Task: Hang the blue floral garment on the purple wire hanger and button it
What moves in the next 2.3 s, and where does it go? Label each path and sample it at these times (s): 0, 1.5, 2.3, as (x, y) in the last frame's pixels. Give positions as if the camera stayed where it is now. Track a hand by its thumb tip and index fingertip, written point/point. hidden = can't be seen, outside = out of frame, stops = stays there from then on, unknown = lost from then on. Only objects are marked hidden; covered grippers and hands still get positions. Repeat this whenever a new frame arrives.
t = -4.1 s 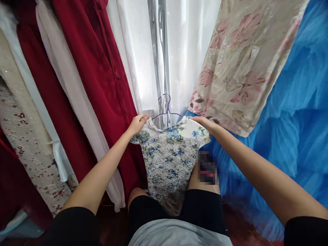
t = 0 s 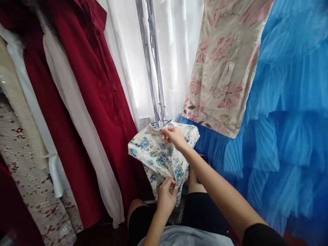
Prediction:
blue floral garment: (164, 161) (175, 194) (175, 163)
left hand: (176, 186)/(177, 188) (173, 164)/(175, 164) (162, 164)/(156, 170)
right hand: (161, 130)/(162, 135) (173, 165)/(169, 174) (181, 125)/(182, 126)

